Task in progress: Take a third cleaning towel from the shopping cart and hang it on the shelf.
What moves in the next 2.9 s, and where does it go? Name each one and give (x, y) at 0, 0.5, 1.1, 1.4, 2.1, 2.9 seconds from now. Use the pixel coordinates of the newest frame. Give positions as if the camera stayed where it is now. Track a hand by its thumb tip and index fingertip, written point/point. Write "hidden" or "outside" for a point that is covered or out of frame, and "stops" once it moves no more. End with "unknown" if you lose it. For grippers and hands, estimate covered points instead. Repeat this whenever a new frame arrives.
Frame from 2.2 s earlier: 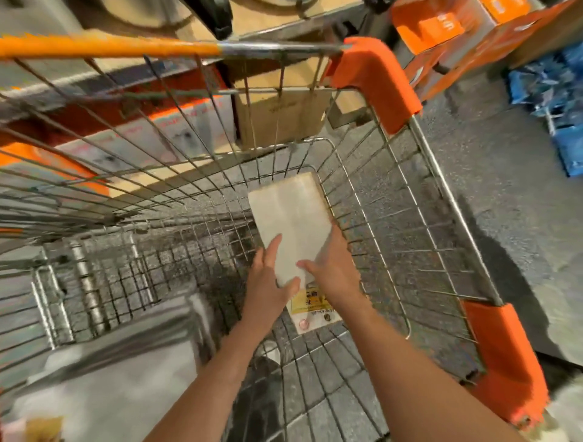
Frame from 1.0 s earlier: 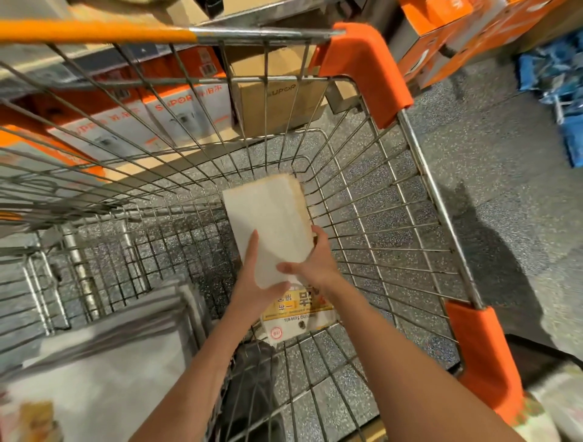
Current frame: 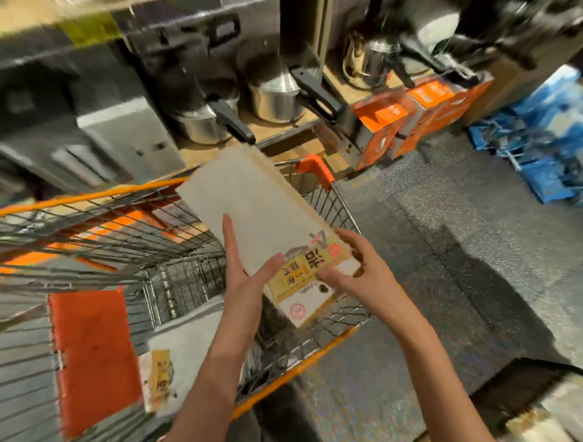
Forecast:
white cleaning towel pack: (266, 228) (247, 110) hidden hidden hidden hidden
left hand: (286, 256)/(230, 212) (291, 152)/(147, 99) unknown
right hand: (317, 274)/(331, 229) (331, 189)/(465, 118) unknown

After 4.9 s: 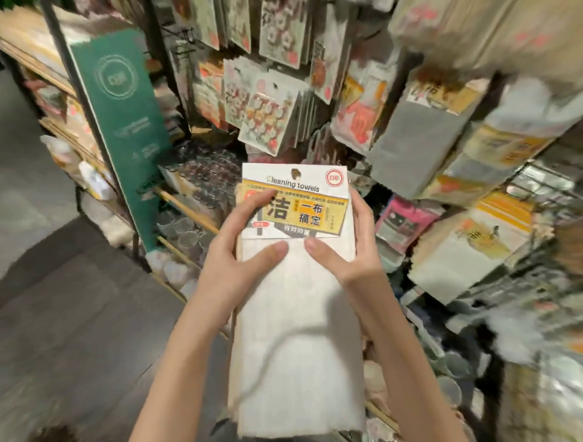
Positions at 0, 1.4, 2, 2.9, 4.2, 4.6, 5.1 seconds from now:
white cleaning towel pack: (297, 301) outside (521, 340) (488, 298) (480, 268) (483, 268) (521, 272)
white cleaning towel pack: hidden hidden (486, 318) (451, 284) (432, 268) (450, 277) (478, 289)
left hand: (286, 244)/(277, 192) outside (526, 290)/(525, 249) (483, 249)/(477, 236) (425, 246)/(429, 220) (440, 250)/(442, 218) (470, 262)/(466, 217)
right hand: (308, 243)/(338, 189) outside (546, 292)/(574, 284) (517, 266)/(532, 259) (509, 253)/(525, 251) (511, 252)/(529, 247) (533, 250)/(541, 240)

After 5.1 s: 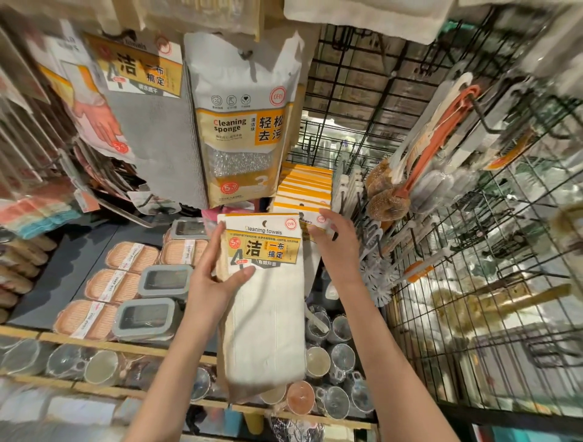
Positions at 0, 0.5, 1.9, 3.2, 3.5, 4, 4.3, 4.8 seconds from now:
white cleaning towel pack: (264, 301) (276, 304) (292, 271) (314, 267) hidden hidden hidden hidden
white cleaning towel pack: hidden hidden (226, 287) (274, 296) (285, 301) (291, 285) (291, 277) (295, 258)
left hand: (252, 270)/(221, 223) (264, 272)/(238, 231) (216, 260)/(203, 230) (261, 265)/(251, 231) (275, 266)/(270, 232) (281, 254)/(280, 221) (279, 252)/(278, 218) (284, 249)/(288, 216)
right hand: (311, 224)/(318, 209) (299, 242)/(304, 218) (317, 226)/(318, 209) (292, 234)/(295, 208) (302, 248)/(306, 221) (312, 237)/(318, 215) (312, 232)/(317, 211) (316, 229)/(316, 213)

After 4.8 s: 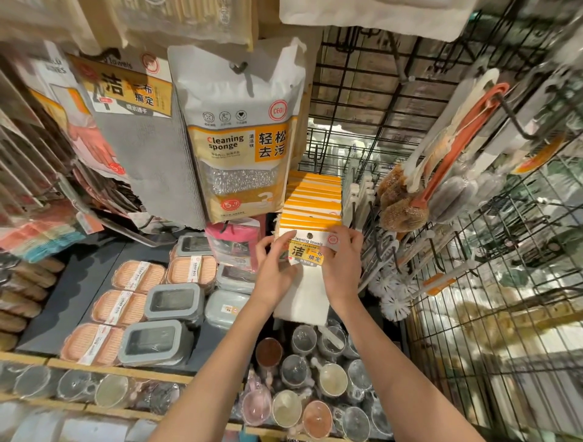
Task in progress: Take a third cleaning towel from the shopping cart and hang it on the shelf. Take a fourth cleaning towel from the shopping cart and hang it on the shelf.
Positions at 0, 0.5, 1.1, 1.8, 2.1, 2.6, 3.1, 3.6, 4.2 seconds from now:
left hand: (293, 269)/(296, 233) (301, 266)/(295, 230) (296, 269)/(296, 228) (274, 296)/(265, 248) (281, 376)/(262, 317) outside unknown
right hand: (327, 246)/(326, 229) (332, 257)/(336, 224) (325, 251)/(335, 215) (308, 275)/(320, 237) (303, 328)/(309, 273) outside/(227, 404) outside unknown

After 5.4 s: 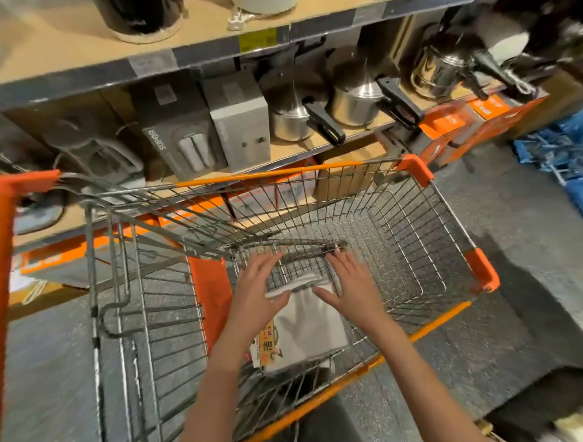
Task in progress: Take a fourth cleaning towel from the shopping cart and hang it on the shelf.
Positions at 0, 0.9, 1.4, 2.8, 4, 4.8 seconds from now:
left hand: (291, 287)/(283, 247) (263, 297)/(244, 267) (265, 303)/(244, 266) (261, 313)/(251, 270) (267, 316)/(254, 276) (269, 314)/(255, 276)
right hand: (312, 285)/(328, 249) (276, 306)/(269, 278) (265, 328)/(257, 299) (274, 332)/(259, 312) (274, 330)/(257, 307) (279, 329)/(265, 310)

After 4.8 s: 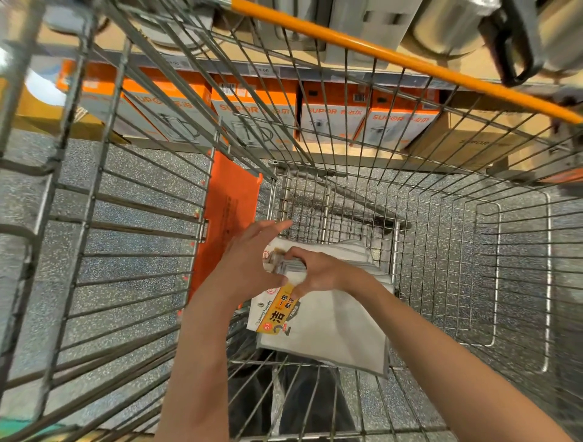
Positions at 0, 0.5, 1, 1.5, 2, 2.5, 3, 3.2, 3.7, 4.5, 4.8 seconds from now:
bunch of grey-edged cleaning towels: (323, 312) (328, 311) (330, 287) hidden hidden hidden hidden hidden hidden hidden hidden
left hand: (287, 278)/(293, 217) (313, 299)/(302, 218) (335, 272)/(340, 174) unknown
right hand: (290, 297)/(284, 261) (312, 290)/(312, 241) (328, 268)/(340, 211) unknown

